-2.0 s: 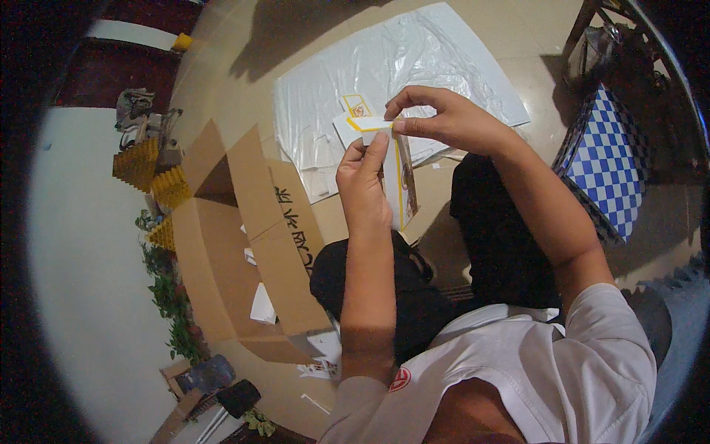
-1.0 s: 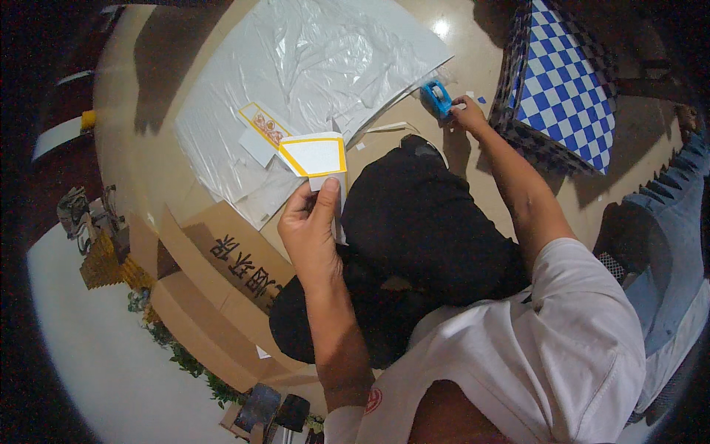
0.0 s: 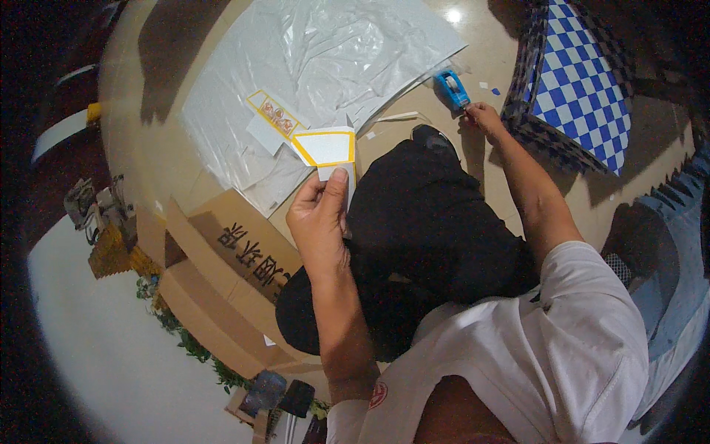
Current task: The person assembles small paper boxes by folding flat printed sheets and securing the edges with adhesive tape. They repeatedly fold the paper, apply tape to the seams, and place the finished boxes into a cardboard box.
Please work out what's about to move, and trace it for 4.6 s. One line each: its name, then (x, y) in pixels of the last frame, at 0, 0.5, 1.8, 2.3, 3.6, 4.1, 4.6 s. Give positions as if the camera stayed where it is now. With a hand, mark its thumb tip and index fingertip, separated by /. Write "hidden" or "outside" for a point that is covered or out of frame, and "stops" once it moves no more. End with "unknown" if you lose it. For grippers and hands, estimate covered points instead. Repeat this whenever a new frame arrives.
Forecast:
white folded paper box with yellow trim: (330, 150) (319, 167) (302, 190) (280, 223) (278, 297) (323, 329) (316, 323)
left hand: (338, 168)/(339, 168) (323, 167)/(330, 169) (336, 181)/(340, 175) (331, 197)/(324, 193) (270, 331)/(254, 300) (276, 328)/(271, 308) (278, 321)/(285, 304)
right hand: (468, 106)/(465, 111) (431, 111)/(430, 112) (336, 190)/(277, 132) (332, 184)/(295, 129) (240, 252)/(249, 217) (255, 318)/(257, 293) (251, 311)/(245, 287)

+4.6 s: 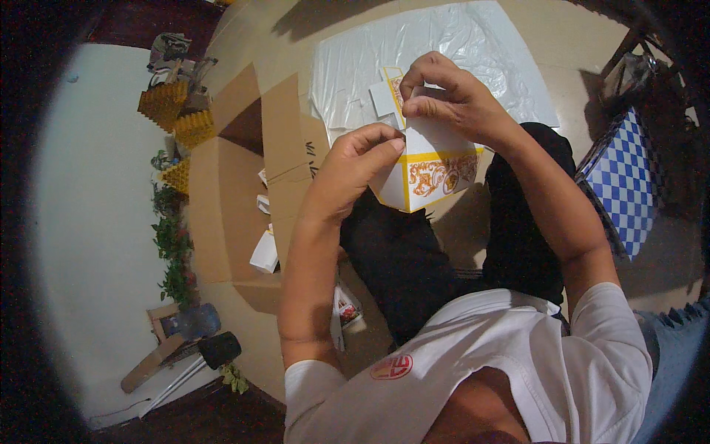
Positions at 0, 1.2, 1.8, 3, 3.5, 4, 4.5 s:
white folded paper box with yellow trim: (427, 166) (382, 151) (357, 172) (388, 113) (442, 70) (462, 77) (458, 84)
left hand: (400, 146)/(407, 146) (401, 187)/(398, 184) (397, 179)/(397, 162) (398, 153)/(390, 159) (451, 100)/(447, 107) (467, 105)/(466, 107) (463, 108)/(461, 110)
right hand: (405, 112)/(410, 100) (404, 142)/(398, 84) (405, 213)/(379, 182) (464, 107)/(452, 83) (541, 167)/(544, 160) (535, 162)/(536, 165) (535, 170)/(534, 175)

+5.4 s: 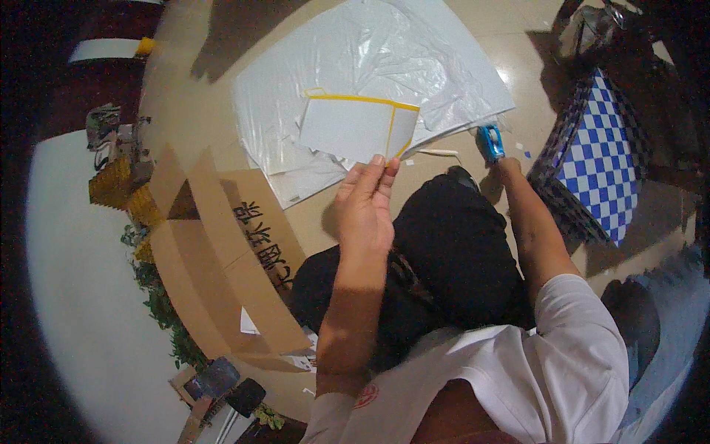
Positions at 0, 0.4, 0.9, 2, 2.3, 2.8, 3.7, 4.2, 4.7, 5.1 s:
white folded paper box with yellow trim: (358, 129) (349, 140) (327, 130) (275, 140) (305, 125) (352, 223) (369, 252) (373, 228) (375, 265) (357, 247)
left hand: (375, 161)/(375, 167) (363, 162)/(365, 163) (365, 156)/(367, 167) (354, 188)/(358, 178) (366, 201)/(370, 191) (323, 219)/(318, 188) (334, 242)/(331, 234) (346, 239)/(338, 227) (367, 229)/(352, 202) (329, 215)/(324, 201)
right hand: (494, 162)/(494, 164) (495, 176)/(495, 177) (407, 135)/(406, 119) (351, 166)/(375, 80) (388, 155)/(386, 74) (332, 212)/(328, 140) (355, 182)/(366, 162) (356, 179)/(356, 161) (354, 211)/(307, 182) (365, 221)/(349, 182)

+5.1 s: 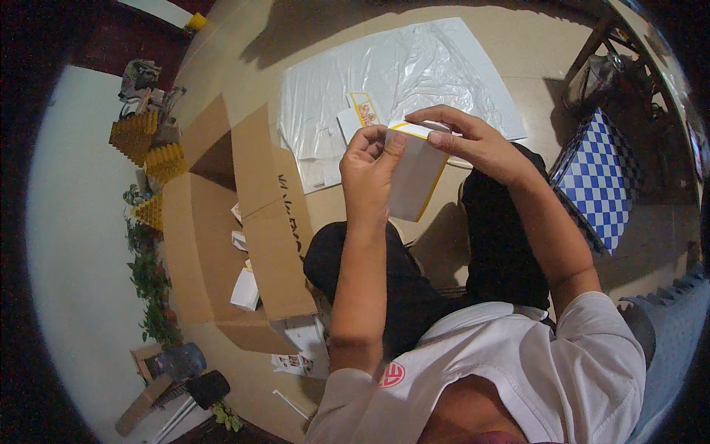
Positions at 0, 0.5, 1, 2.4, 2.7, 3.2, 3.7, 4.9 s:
white folded paper box with yellow trim: (414, 169) (414, 144) (427, 146) (435, 121) (424, 107) (394, 87) (352, 88) (416, 124)
left hand: (402, 133)/(394, 131) (393, 134)/(388, 128) (402, 140)/(397, 141) (410, 123)/(405, 124) (407, 118)/(403, 117) (416, 115)/(409, 111) (405, 121)/(397, 114) (399, 118)/(394, 122)
right hand: (432, 137)/(416, 122) (442, 118)/(426, 100) (511, 175)/(512, 169) (500, 190)/(500, 193) (490, 142)/(489, 144) (431, 97)/(435, 71) (407, 91)/(413, 63) (423, 109)/(416, 90)

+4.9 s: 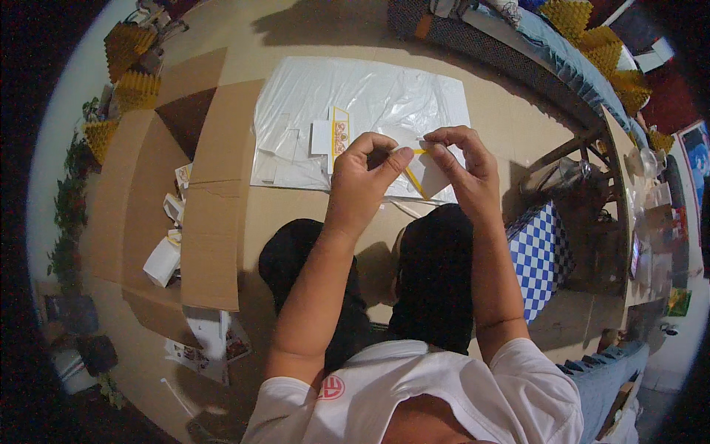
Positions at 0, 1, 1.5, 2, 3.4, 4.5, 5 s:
white folded paper box with yellow trim: (419, 164) (425, 141) (431, 167) (417, 152) (391, 182) (392, 176) (395, 178)
left hand: (410, 153)/(400, 154) (422, 168)/(415, 163) (385, 151)/(388, 148) (410, 173)/(401, 142) (386, 172)/(375, 138) (396, 191)/(390, 148) (399, 191)/(396, 149)
right hand: (431, 154)/(432, 136) (443, 173)/(445, 161) (461, 187)/(459, 156) (434, 197)/(438, 177) (401, 161)/(392, 156) (427, 141)/(408, 158) (411, 160)/(405, 170)

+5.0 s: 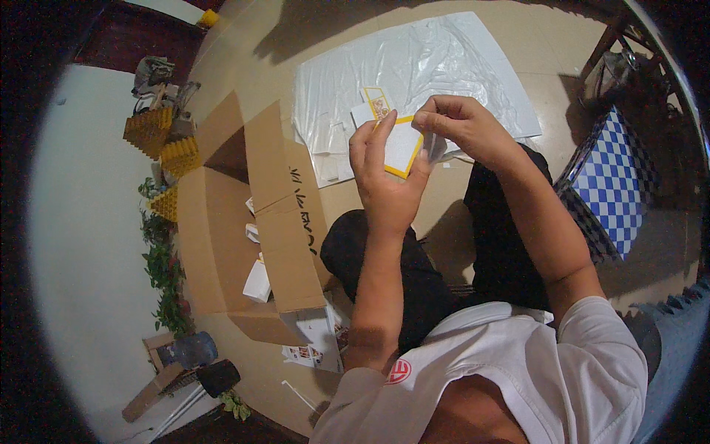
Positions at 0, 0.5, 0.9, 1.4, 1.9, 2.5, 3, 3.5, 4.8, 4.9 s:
white folded paper box with yellow trim: (410, 144) (416, 150) (407, 150) (425, 150) (433, 144) (432, 142) (419, 133) (413, 138) (399, 136) (402, 136)
left hand: (420, 156)/(394, 117) (414, 149)/(396, 119) (390, 142)/(379, 114) (410, 143)/(407, 113) (421, 145)/(421, 113) (424, 139)/(421, 112) (427, 143)/(419, 108) (424, 149)/(412, 110) (413, 145)/(383, 100) (412, 141)/(372, 98)
right hand: (418, 120)/(421, 131) (423, 119)/(423, 128) (476, 84)/(462, 82) (521, 176)/(524, 174) (525, 176)/(521, 181) (520, 190)/(519, 194) (469, 113)/(460, 88) (438, 123)/(435, 101) (431, 129)/(432, 127) (432, 126)/(432, 123)

